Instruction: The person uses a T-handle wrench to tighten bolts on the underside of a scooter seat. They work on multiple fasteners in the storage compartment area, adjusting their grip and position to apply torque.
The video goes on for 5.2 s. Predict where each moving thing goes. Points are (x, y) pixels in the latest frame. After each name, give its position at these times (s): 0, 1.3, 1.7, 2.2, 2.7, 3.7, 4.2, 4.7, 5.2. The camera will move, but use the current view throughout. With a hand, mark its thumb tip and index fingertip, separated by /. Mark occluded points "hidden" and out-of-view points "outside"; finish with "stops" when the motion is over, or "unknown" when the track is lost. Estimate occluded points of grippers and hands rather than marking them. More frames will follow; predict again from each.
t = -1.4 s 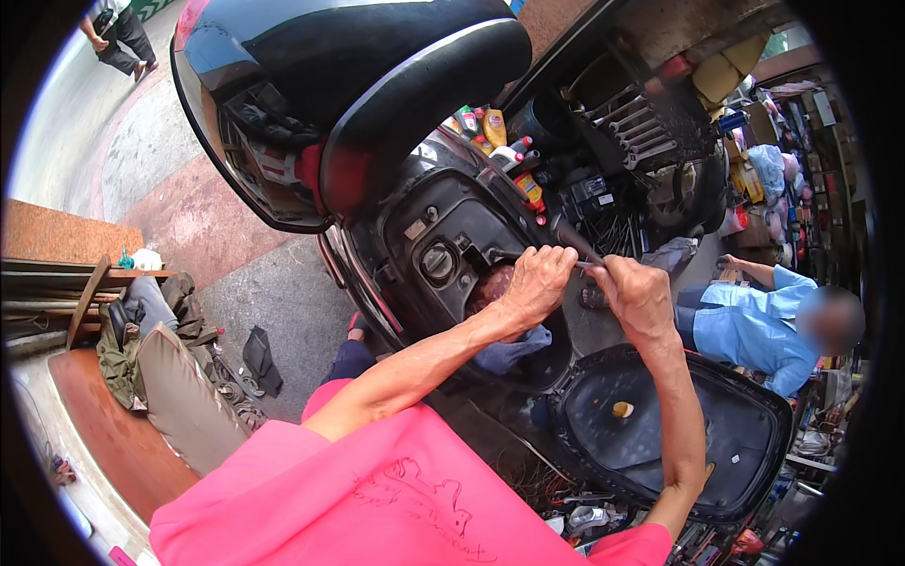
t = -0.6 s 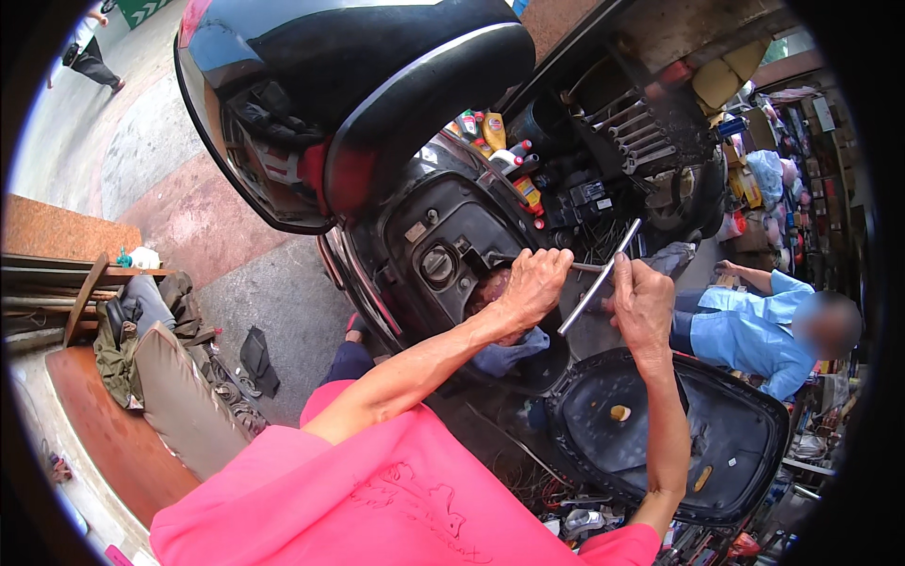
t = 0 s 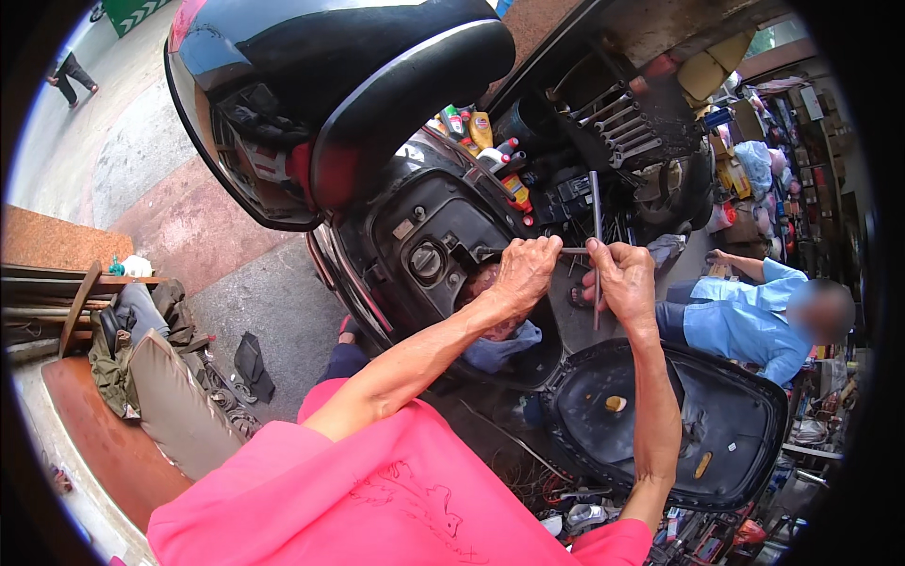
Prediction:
metal T-handle wrench: (577, 250) (561, 249) (572, 226) (507, 196) (498, 198) (511, 198) (516, 177) (510, 177) (520, 195)
left hand: (552, 257)/(552, 252) (537, 254)/(535, 248) (546, 229)/(540, 223) (478, 209)/(473, 196) (471, 211)/(467, 198) (492, 207)/(489, 199) (502, 187)/(496, 184) (494, 194)/(491, 182) (503, 207)/(503, 192)
right hand: (591, 244)/(598, 263) (581, 252)/(593, 242) (610, 227)/(616, 224) (528, 193)/(534, 187) (523, 199)/(517, 182) (541, 216)/(526, 182) (533, 132)/(556, 183) (542, 146)/(572, 185) (539, 188)/(550, 182)

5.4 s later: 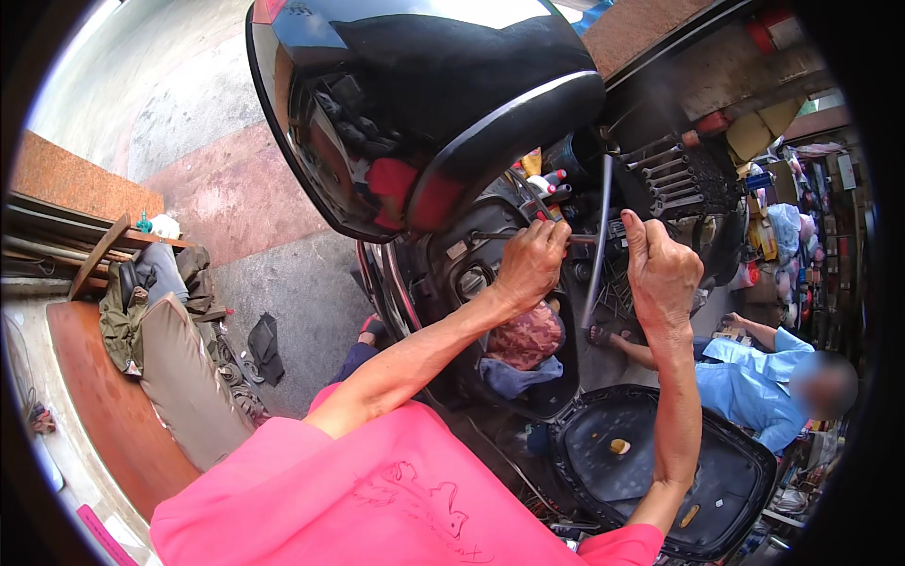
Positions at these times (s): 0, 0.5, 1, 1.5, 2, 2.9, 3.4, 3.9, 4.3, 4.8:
right hand: (626, 219)/(644, 248) (604, 242)/(613, 256) (594, 246)/(609, 249) (602, 254)/(589, 223) (626, 239)/(635, 229) (608, 248)/(597, 211) (610, 224)/(625, 232) (591, 242)/(610, 240) (607, 242)/(610, 210) (620, 198)/(638, 226)

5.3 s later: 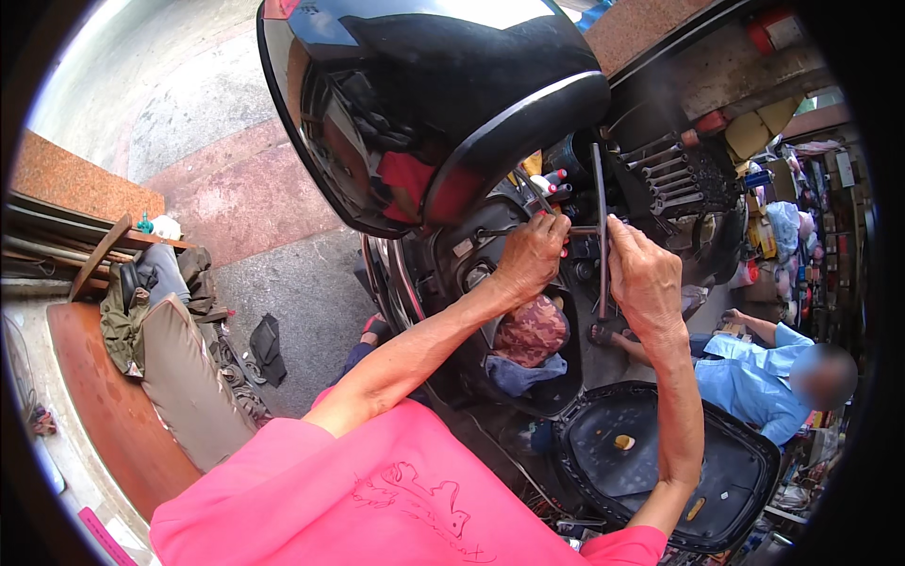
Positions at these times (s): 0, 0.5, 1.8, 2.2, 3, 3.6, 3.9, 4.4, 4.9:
metal T-handle wrench: (583, 231) (571, 225) (590, 248) (583, 300) (547, 313) stops
left hand: (557, 241)/(561, 228) (543, 236)/(551, 223) (564, 258)/(571, 242) (552, 312)/(555, 297) (516, 337)/(518, 313) (513, 333)/(520, 301) (515, 330)/(519, 300) (515, 320)/(517, 304) (515, 325)/(516, 310)
right hand: (614, 251)/(611, 216) (586, 202)/(602, 240) (613, 236)/(603, 252) (480, 236)/(485, 230) (490, 241)/(493, 234) (489, 247)/(487, 243) (483, 245)/(484, 239) (470, 240)/(483, 234) (480, 238)/(489, 239)

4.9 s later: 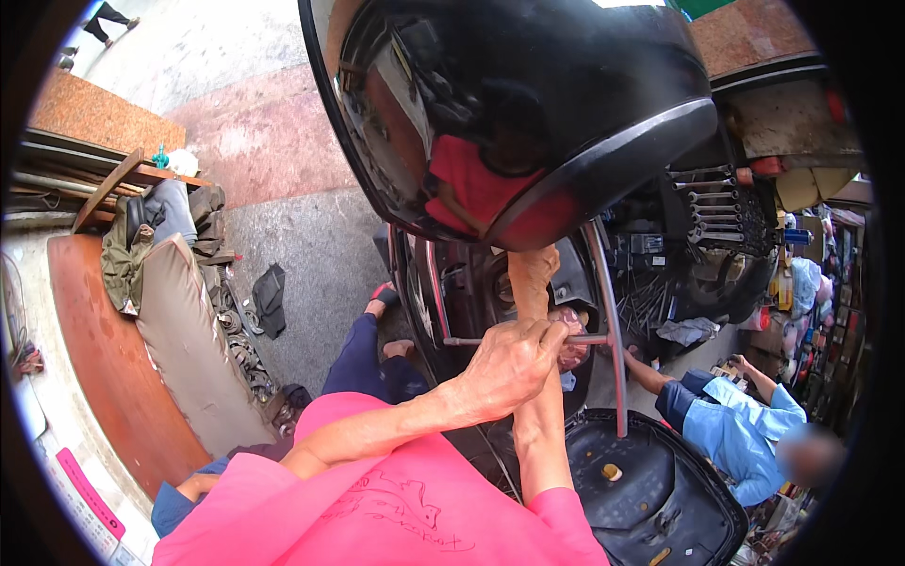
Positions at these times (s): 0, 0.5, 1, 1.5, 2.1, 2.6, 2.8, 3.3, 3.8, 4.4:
metal T-handle wrench: (587, 340) (581, 337) (632, 343) (632, 287) (624, 272) (622, 266) (632, 269) (640, 255) (649, 255) (645, 262)
left hand: (546, 351)/(552, 337) (537, 350)/(546, 335) (597, 342)/(607, 329) (611, 284)/(615, 270) (606, 274)/(606, 258) (602, 264)/(602, 255) (608, 267)/(609, 255) (615, 255)/(618, 246) stops
right hand: (517, 233)/(526, 235) (522, 231)/(523, 233) (633, 351)/(626, 338) (641, 300)/(636, 299) (638, 291)/(647, 272) (639, 264)/(654, 301) (652, 259)/(667, 253) (659, 269)/(679, 273) (684, 250)/(653, 309) (678, 273)/(682, 260)

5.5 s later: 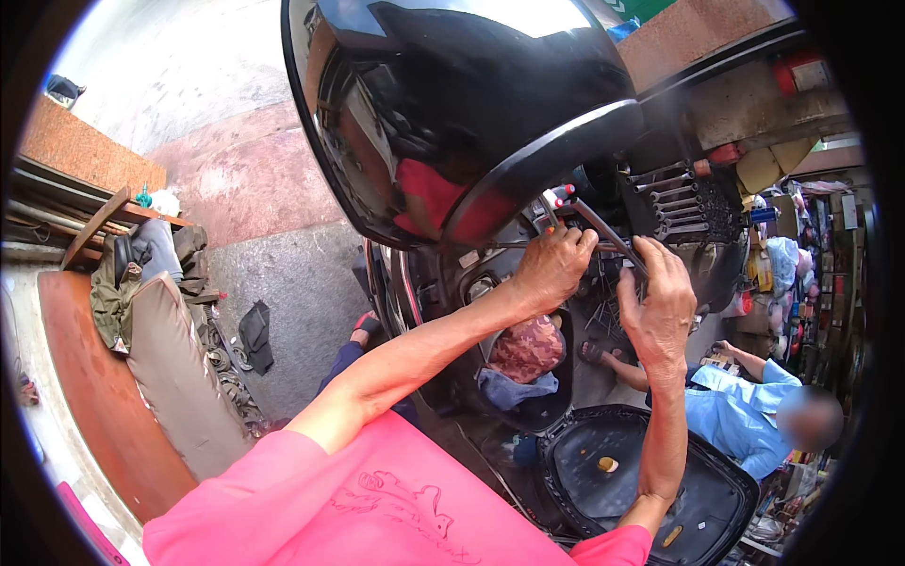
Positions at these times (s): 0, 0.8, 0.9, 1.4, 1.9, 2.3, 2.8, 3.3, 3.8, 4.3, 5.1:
metal T-handle wrench: (605, 246) (594, 253) (593, 252) (602, 246) (599, 248) (590, 248) (600, 249) (597, 247) (599, 248) (583, 248) (564, 240)
left hand: (575, 257)/(581, 244) (571, 258)/(573, 245) (571, 260)/(575, 247) (578, 257)/(581, 243) (574, 256)/(580, 239) (571, 260)/(575, 244) (574, 254)/(580, 244) (573, 258)/(576, 240) (572, 256)/(576, 243) (557, 257)/(558, 252) (561, 251)/(562, 244)
right hand: (627, 257)/(638, 249) (608, 263)/(614, 254) (605, 263)/(614, 260) (627, 263)/(631, 231) (627, 251)/(615, 219) (595, 256)/(622, 271) (628, 263)/(637, 243) (611, 236)/(605, 279) (613, 255)/(626, 233) (625, 245)/(630, 237) (588, 257)/(588, 239)

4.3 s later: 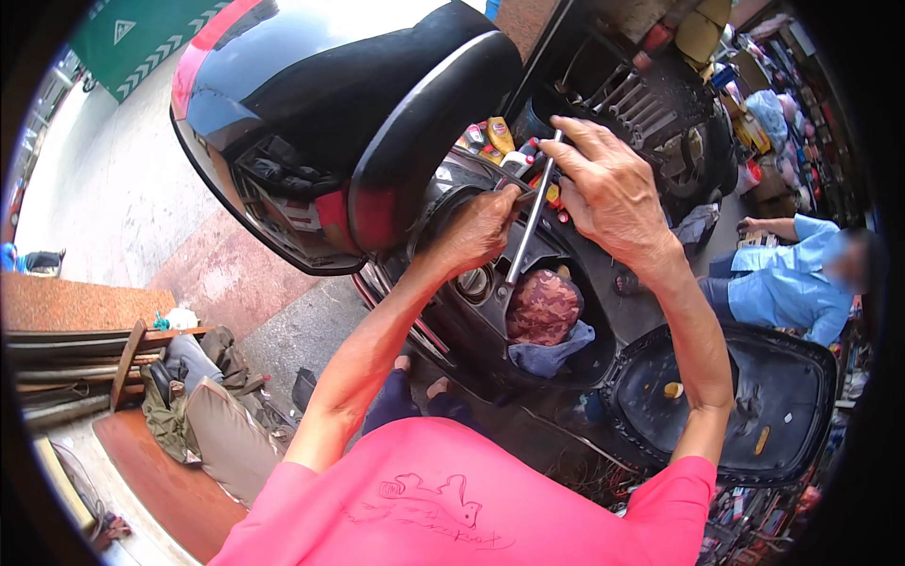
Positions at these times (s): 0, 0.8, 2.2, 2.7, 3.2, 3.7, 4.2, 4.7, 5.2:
metal T-handle wrench: (529, 195) (507, 197) (527, 180) (510, 189) (524, 193) (515, 198) (511, 193) (507, 184) (505, 170)
left hand: (515, 215)/(514, 210) (514, 208)/(515, 201) (517, 170)/(531, 193) (502, 170)/(516, 163) (516, 186)/(522, 185) (515, 209)/(516, 198) (508, 206)/(513, 210) (499, 208)/(506, 190) (498, 212)/(509, 204)
right hand: (561, 173)/(562, 163) (532, 202)/(524, 185) (529, 195)/(542, 193) (532, 182)/(542, 170) (529, 171)/(536, 210) (540, 196)/(539, 165) (522, 200)/(525, 236) (535, 201)/(537, 194) (520, 188)/(536, 189)

